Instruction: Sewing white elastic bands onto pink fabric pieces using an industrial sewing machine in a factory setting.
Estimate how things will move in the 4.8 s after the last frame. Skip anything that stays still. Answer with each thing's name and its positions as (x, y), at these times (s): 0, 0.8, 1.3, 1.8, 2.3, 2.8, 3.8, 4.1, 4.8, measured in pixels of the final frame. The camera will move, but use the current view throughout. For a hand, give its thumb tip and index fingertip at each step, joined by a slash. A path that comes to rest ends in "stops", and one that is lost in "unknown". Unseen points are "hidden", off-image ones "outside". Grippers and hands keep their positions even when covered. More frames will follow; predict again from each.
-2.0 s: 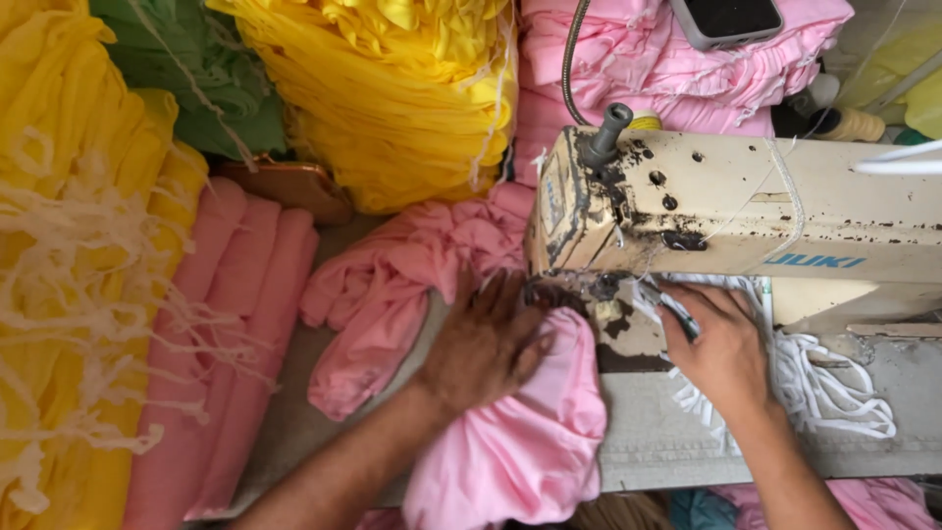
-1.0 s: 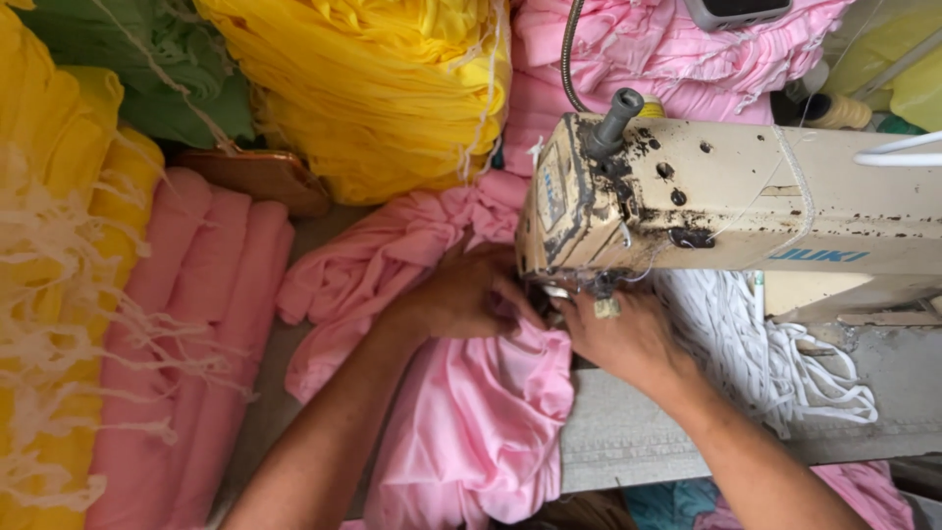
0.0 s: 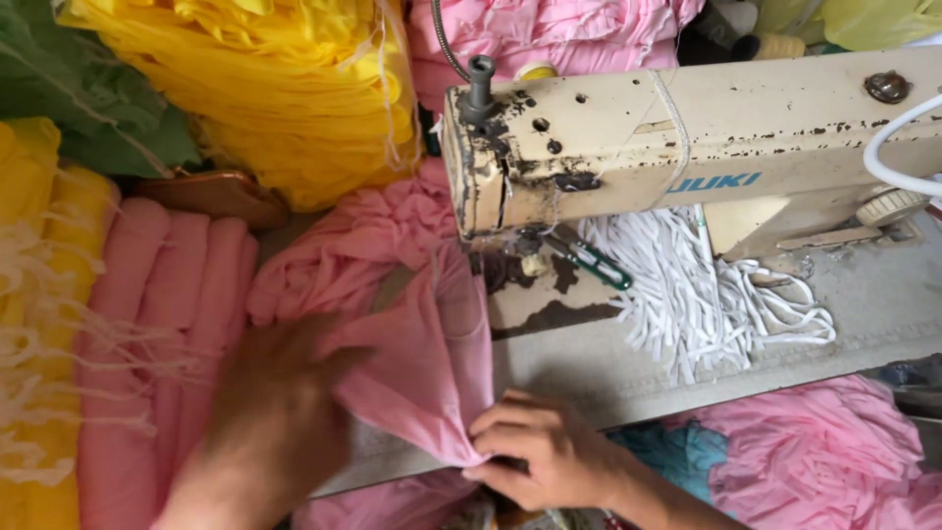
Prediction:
pink fabric piece: (419, 368) (390, 410) (364, 387) (369, 347) (367, 325) (373, 381) (404, 422) (377, 387) (350, 341)
left hand: (344, 399)/(380, 352) (497, 502)/(536, 455) (459, 385)/(488, 348) (446, 316)/(468, 289) (422, 373)/(421, 361) (499, 422)/(469, 428) (524, 499)/(529, 469) (481, 402)/(469, 393) (419, 313)/(444, 290)
right hand: (461, 462)/(477, 455) (529, 447)/(516, 403) (504, 452)/(493, 448) (508, 369)/(490, 367) (472, 366)/(465, 339) (535, 431)/(531, 444) (524, 454)/(504, 427) (508, 455)/(491, 450) (489, 325)/(476, 326)

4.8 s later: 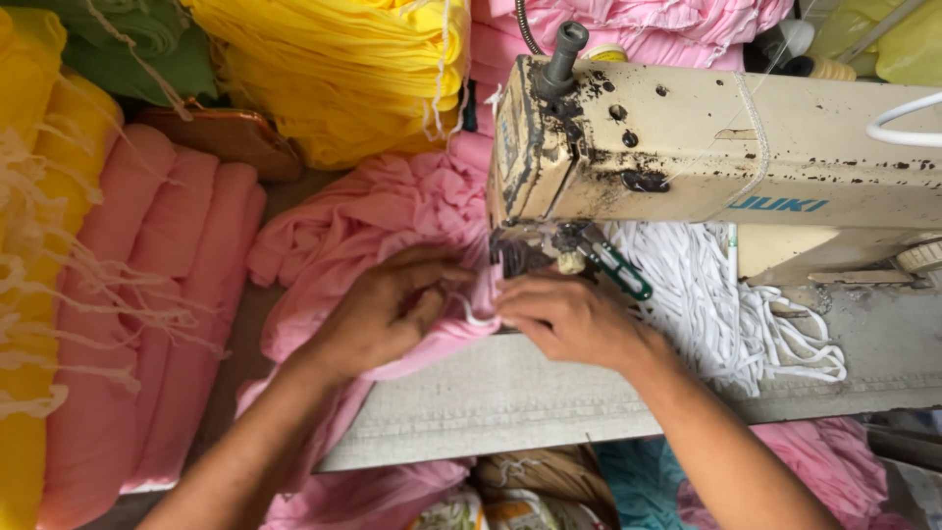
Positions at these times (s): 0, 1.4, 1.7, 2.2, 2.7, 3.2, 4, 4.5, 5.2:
pink fabric piece: (361, 317) (392, 378) (389, 355) (374, 301) (400, 377) (379, 367) (352, 305) (360, 341) (360, 305)
left hand: (442, 298)/(470, 277) (517, 464)/(538, 425) (471, 386)/(516, 349) (454, 311)/(484, 287) (508, 495)/(496, 444) (475, 376)/(521, 336) (456, 309)/(476, 294) (482, 351)/(480, 343) (475, 328)/(507, 307)
right hand: (505, 319)/(491, 319) (525, 459)/(511, 451) (520, 451)/(509, 448) (507, 347)/(493, 345) (513, 465)/(494, 431) (508, 484)/(504, 479) (499, 342)/(490, 336) (508, 442)/(491, 433) (515, 395)/(499, 388)

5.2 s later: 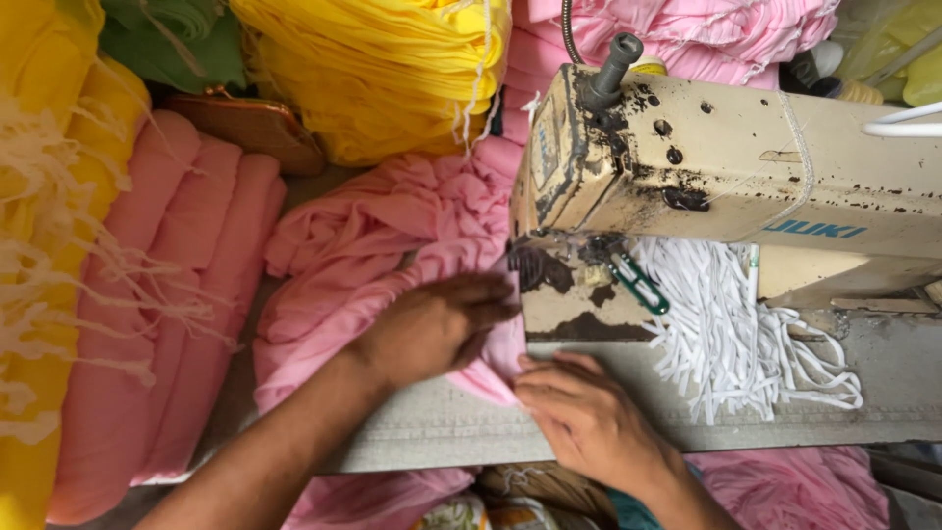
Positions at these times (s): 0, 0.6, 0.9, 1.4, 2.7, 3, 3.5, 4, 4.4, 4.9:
pink fabric piece: (375, 302) (359, 265) stops
pink fabric piece: hidden (367, 529) (359, 512) (389, 529) outside outside (521, 387) (522, 375) (526, 388) (526, 388)
white elastic band: hidden hidden hidden hidden hidden hidden hidden (674, 274) (694, 329) (587, 463)
left hand: (489, 332)/(524, 311) (422, 366)/(455, 355) outside/(437, 528) (333, 520)/(322, 496) outside outside (486, 267)/(496, 254) (496, 235)/(502, 221) (526, 364)/(542, 322) (431, 482)/(462, 454)
right hand: (529, 401)/(513, 394) (490, 521)/(471, 488) (481, 459)/(473, 440) (472, 527)/(454, 478) outside outside (532, 260)/(549, 261) (647, 262)/(661, 256) (684, 275)/(676, 263) (649, 403)/(632, 389)

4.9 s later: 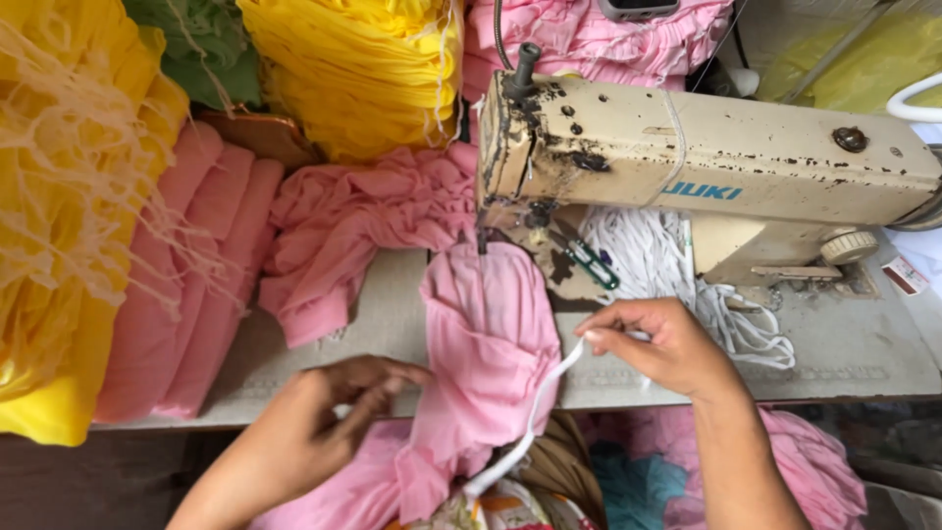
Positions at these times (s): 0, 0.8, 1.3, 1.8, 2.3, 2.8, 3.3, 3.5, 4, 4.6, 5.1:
white elastic band: (539, 397) (439, 337) (451, 309) (481, 326) (448, 323) (477, 329) (480, 335) (482, 335) (484, 336) (480, 334) (473, 331)
smartphone in gray case: (639, 6) (639, 6) (639, 6) (639, 6) (639, 6) outside outside outside outside outside outside
left hand: (397, 383)/(425, 369) (298, 353)/(303, 341) (274, 299)/(285, 302) (462, 328)/(464, 314) (367, 302)/(375, 303) (392, 306)/(397, 307) (393, 311)/(396, 310) (392, 312)/(396, 313) (392, 314)/(395, 314) (392, 312)/(396, 312) (385, 312)/(389, 307)
right hand: (589, 343)/(574, 332) (586, 337)/(583, 330) (624, 319)/(625, 307) (463, 360)/(444, 304) (686, 194)/(677, 178) outside outside outside (599, 10)/outside (598, 9)/outside outside

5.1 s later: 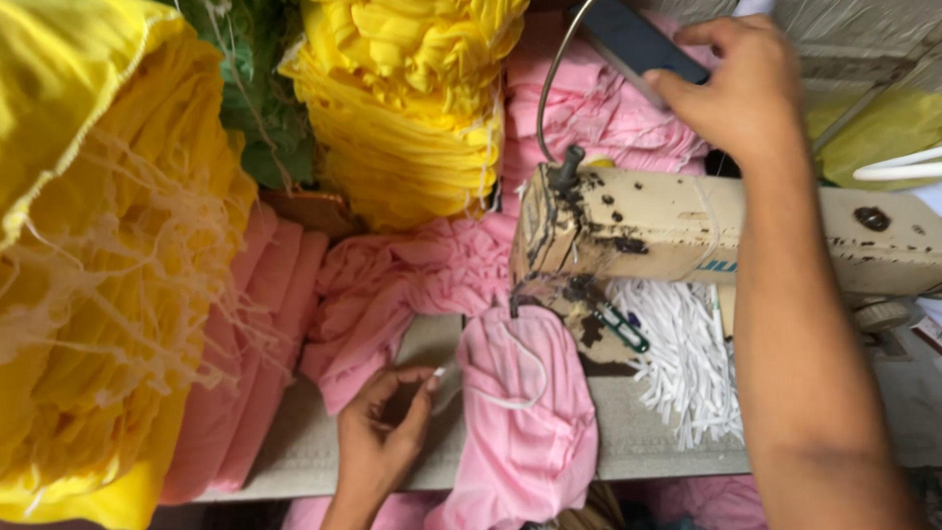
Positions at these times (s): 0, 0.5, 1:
white elastic band: (518, 403) (474, 404) (473, 386)
smartphone in gray case: (642, 47) (669, 98) hidden
left hand: (432, 384)/(435, 379) (455, 395)/(451, 383) (332, 372)/(336, 363)
right hand: (651, 92)/(683, 46) (479, 421)/(459, 385) (623, 412)/(619, 399)

